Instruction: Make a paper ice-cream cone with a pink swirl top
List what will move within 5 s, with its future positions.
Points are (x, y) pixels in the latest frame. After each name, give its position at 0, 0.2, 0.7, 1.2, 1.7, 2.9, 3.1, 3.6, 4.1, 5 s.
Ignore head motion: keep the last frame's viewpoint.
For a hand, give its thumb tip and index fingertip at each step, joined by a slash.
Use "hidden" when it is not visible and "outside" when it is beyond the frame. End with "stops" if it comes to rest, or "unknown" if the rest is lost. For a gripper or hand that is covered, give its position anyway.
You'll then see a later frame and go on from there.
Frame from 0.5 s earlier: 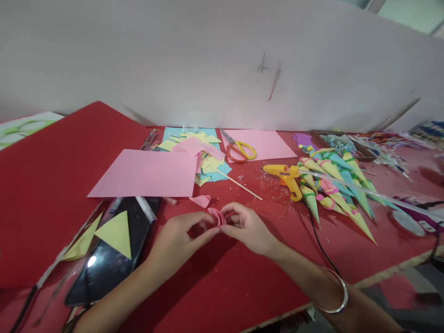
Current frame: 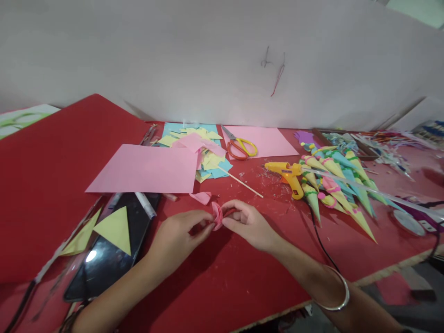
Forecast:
pink curled paper strip bundle: (217, 216) (218, 217) (218, 217) (217, 218) (217, 218) (224, 220) (229, 210) (231, 203) (236, 196) (236, 196)
pink curled paper strip bundle: (202, 198) (202, 198) (202, 198) (202, 198) (202, 198) (202, 198) (202, 198) (203, 197) (202, 202) (212, 208)
right hand: (220, 224)/(220, 214) (219, 227)/(220, 214) (220, 226)/(218, 214) (222, 229)/(220, 214) (221, 226)/(220, 216) (236, 211)/(238, 215) (241, 205)/(244, 210) (241, 200)/(247, 210) (242, 196)/(253, 211) (235, 210)/(245, 224)

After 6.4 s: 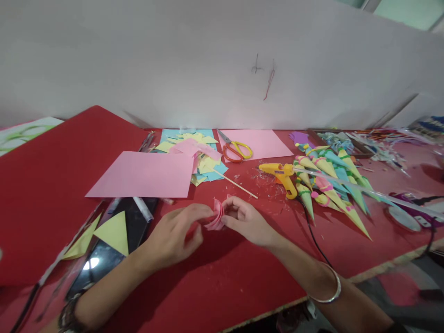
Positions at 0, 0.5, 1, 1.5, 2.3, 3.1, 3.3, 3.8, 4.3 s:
pink curled paper strip bundle: (216, 216) (217, 216) (216, 218) (215, 220) (213, 219) (212, 223) stops
left hand: (197, 227)/(212, 219) (214, 227)/(213, 229) (210, 225)/(208, 230) (210, 227)/(208, 233) (208, 226)/(211, 224) (213, 234)/(215, 237) (215, 237)/(215, 239) (218, 240)/(213, 243) (215, 232)/(215, 236)
right hand: (220, 220)/(224, 214) (218, 226)/(224, 219) (220, 223)/(223, 219) (220, 223)/(222, 221) (218, 227)/(220, 216) (215, 244)/(210, 218) (219, 242)/(208, 222) (217, 234)/(222, 229) (221, 233)/(220, 226)

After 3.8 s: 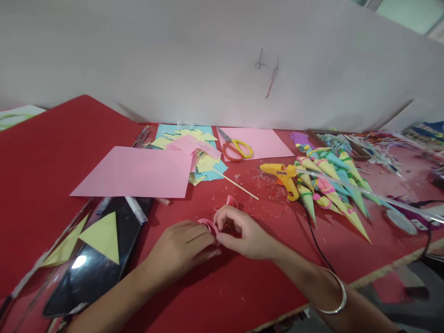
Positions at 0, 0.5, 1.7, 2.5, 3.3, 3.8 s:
pink curled paper strip bundle: (210, 227) (211, 225) (211, 226) (219, 219) stops
left hand: (218, 245)/(212, 247) (215, 236)/(214, 240) (215, 243)/(210, 244) (203, 230)/(204, 235) (212, 239)/(204, 236) (206, 231)/(206, 236)
right hand: (217, 238)/(222, 233) (221, 238)/(221, 229) (222, 224)/(219, 223) (234, 216)/(230, 214) (229, 221)/(231, 224) (224, 225)/(223, 217)

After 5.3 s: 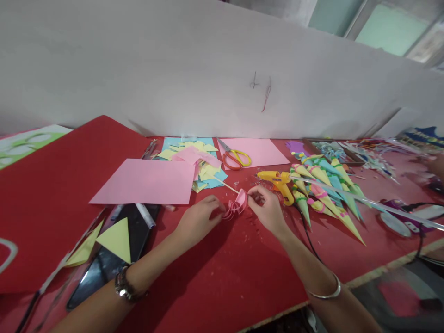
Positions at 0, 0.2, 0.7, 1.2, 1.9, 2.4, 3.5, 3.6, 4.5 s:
pink curled paper strip bundle: (241, 200) (242, 200) (234, 213) (229, 221) (223, 232) (228, 225) stops
pink curled paper strip bundle: (231, 210) (233, 209) (222, 230) (214, 236) (215, 231) (204, 220) (188, 212) (189, 212) (192, 211)
yellow hot glue gun: (278, 180) (278, 180) (278, 180) (278, 180) (278, 180) (278, 180) (277, 170) (270, 173) (240, 204)
left hand: (220, 214)/(224, 216) (223, 215)/(225, 217) (215, 219)/(219, 225) (209, 221)/(211, 226) (216, 241)/(209, 248) (201, 235)/(197, 242) (174, 222)/(179, 231) (175, 222)/(179, 230) (179, 222)/(183, 228)
right hand: (250, 199)/(248, 199) (250, 197)/(247, 196) (241, 206)/(237, 205) (235, 213)/(232, 216) (229, 226)/(229, 228) (233, 219)/(232, 220) (276, 183)/(278, 179) (262, 191)/(273, 190) (242, 219)/(247, 219)

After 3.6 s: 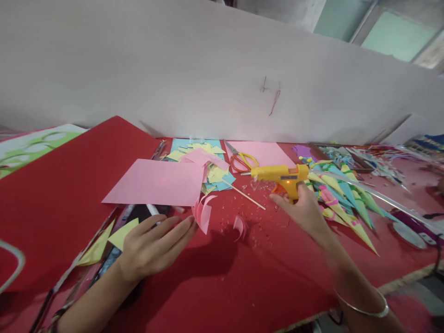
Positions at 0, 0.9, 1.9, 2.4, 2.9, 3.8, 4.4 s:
yellow hot glue gun: (282, 177) (251, 207) (253, 203) (254, 201) (254, 199) (288, 183) (288, 185)
right hand: (273, 194)/(284, 194) (253, 223)/(258, 223) (259, 218)/(261, 219) (260, 215)/(264, 219) (260, 212)/(262, 215) (288, 193)/(288, 186) (292, 203)/(294, 196)

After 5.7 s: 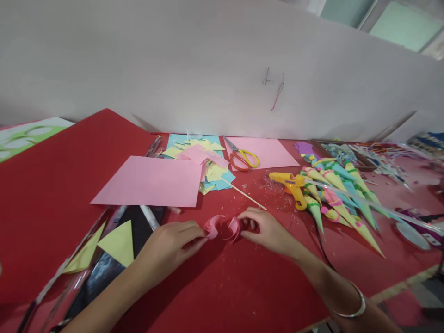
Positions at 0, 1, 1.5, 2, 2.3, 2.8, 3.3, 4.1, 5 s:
pink curled paper strip bundle: (233, 228) (228, 239) (228, 238) (225, 237) (224, 238) (224, 243) (222, 240) (225, 233) (225, 234)
pink curled paper strip bundle: (213, 226) (217, 232) (218, 233) (217, 233) (217, 234) (218, 242) (215, 244) (209, 232) (210, 234)
left hand: (204, 236)/(203, 240) (211, 242)/(206, 250) (212, 244)/(208, 251) (211, 244)/(208, 249) (211, 245)/(208, 250) (215, 248)/(206, 254) (208, 247)/(207, 255) (205, 243)/(211, 246) (206, 243)/(210, 249)
right hand: (243, 233)/(237, 227) (238, 235)/(239, 242) (240, 237)/(242, 243) (234, 240)/(234, 239) (231, 238)/(227, 238) (231, 242)/(225, 243) (229, 244)/(224, 245) (230, 245)/(219, 249) (232, 248)/(222, 252)

